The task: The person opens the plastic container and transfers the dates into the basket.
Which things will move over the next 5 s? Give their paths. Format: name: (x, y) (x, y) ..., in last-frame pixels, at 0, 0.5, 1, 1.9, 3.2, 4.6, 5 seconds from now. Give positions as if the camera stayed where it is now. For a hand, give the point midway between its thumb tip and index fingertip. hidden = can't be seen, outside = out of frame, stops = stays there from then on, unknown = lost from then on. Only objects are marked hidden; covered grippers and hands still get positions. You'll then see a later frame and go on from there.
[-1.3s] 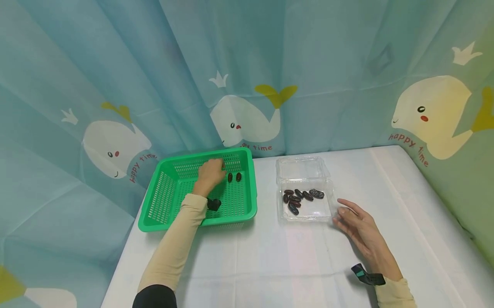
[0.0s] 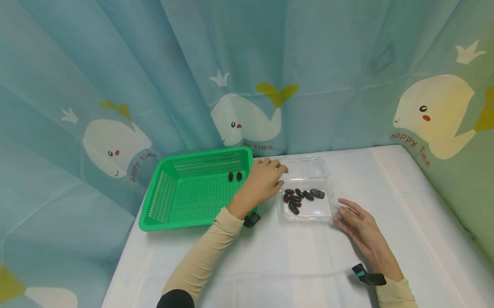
large dark brown date: (317, 193) (317, 193) (317, 193) (321, 195) (321, 195) (313, 191) (289, 185)
left hand: (285, 177) (307, 191) (320, 197) (321, 198) (323, 196) (309, 187) (286, 180)

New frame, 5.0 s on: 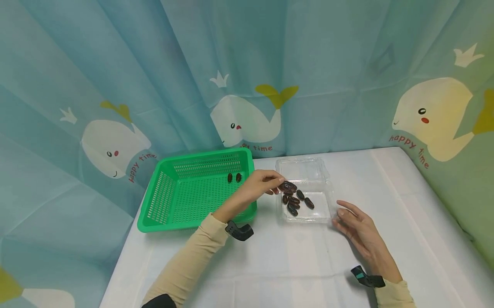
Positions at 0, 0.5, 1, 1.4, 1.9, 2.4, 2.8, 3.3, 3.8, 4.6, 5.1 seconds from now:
large dark brown date: (289, 187) (255, 173) (231, 169) (226, 170) (224, 174) (219, 176) stops
left hand: (285, 181) (251, 170) (227, 166) (223, 169) (221, 172) (216, 175) (215, 176) (210, 180) (211, 179) (242, 163) (274, 181)

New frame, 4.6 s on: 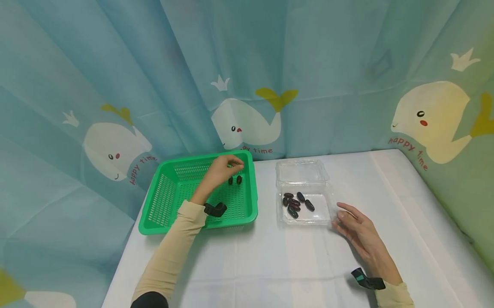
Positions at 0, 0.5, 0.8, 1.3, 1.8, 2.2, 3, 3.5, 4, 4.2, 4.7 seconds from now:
dark brown date: (310, 205) (310, 205) (310, 205) (310, 205) (310, 205) (310, 209) (306, 202) (286, 196) (275, 189) (263, 185) (241, 180)
left hand: (243, 166) (275, 183) (294, 196) (313, 201) (313, 205) (309, 207) (303, 201) (290, 199) (275, 193) (263, 188) (241, 183)

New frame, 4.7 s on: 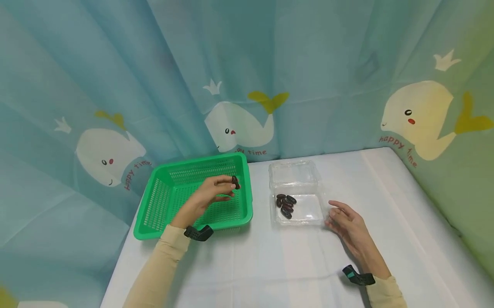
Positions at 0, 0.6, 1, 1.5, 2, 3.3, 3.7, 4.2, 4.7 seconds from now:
dark brown date: (235, 182) (234, 185) (235, 190) (236, 192) stops
left hand: (236, 185) (233, 187) (234, 190) (236, 195) (236, 198) (231, 184) (246, 182) (265, 189) (282, 191)

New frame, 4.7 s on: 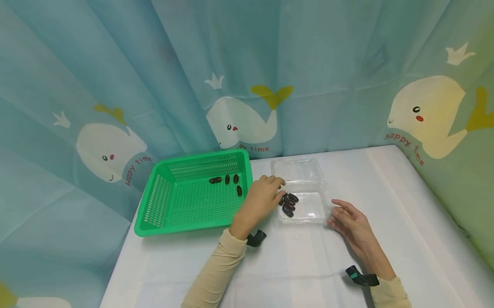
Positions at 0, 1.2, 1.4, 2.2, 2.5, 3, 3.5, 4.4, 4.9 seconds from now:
dark brown date: (293, 198) (295, 198) (296, 201) (296, 202) (297, 200) (283, 192) (268, 182) (236, 177) (229, 183)
left hand: (285, 189) (292, 202) (292, 203) (295, 200) (295, 198) (287, 190) (263, 181) (234, 177) (228, 183)

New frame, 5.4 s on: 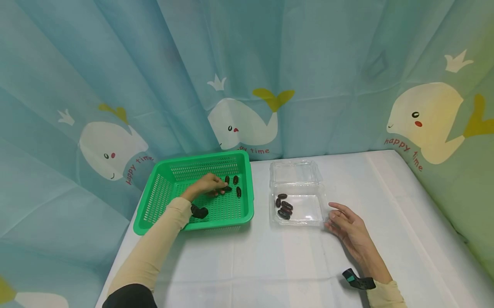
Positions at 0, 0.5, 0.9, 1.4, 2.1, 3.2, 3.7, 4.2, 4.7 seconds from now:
dark brown date: (287, 205) (287, 205) (287, 205) (287, 205) (287, 205) (287, 205) (287, 205) (289, 208) (297, 208)
left hand: (224, 189) (221, 190) (220, 189) (221, 185) (251, 178) (290, 205) (289, 208) (285, 206) (297, 205)

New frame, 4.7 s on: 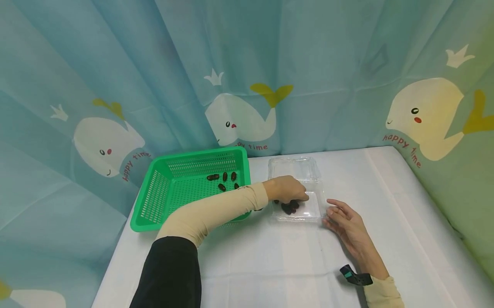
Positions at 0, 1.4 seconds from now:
dark brown date: (295, 204) (313, 200)
left hand: (295, 201) (310, 202)

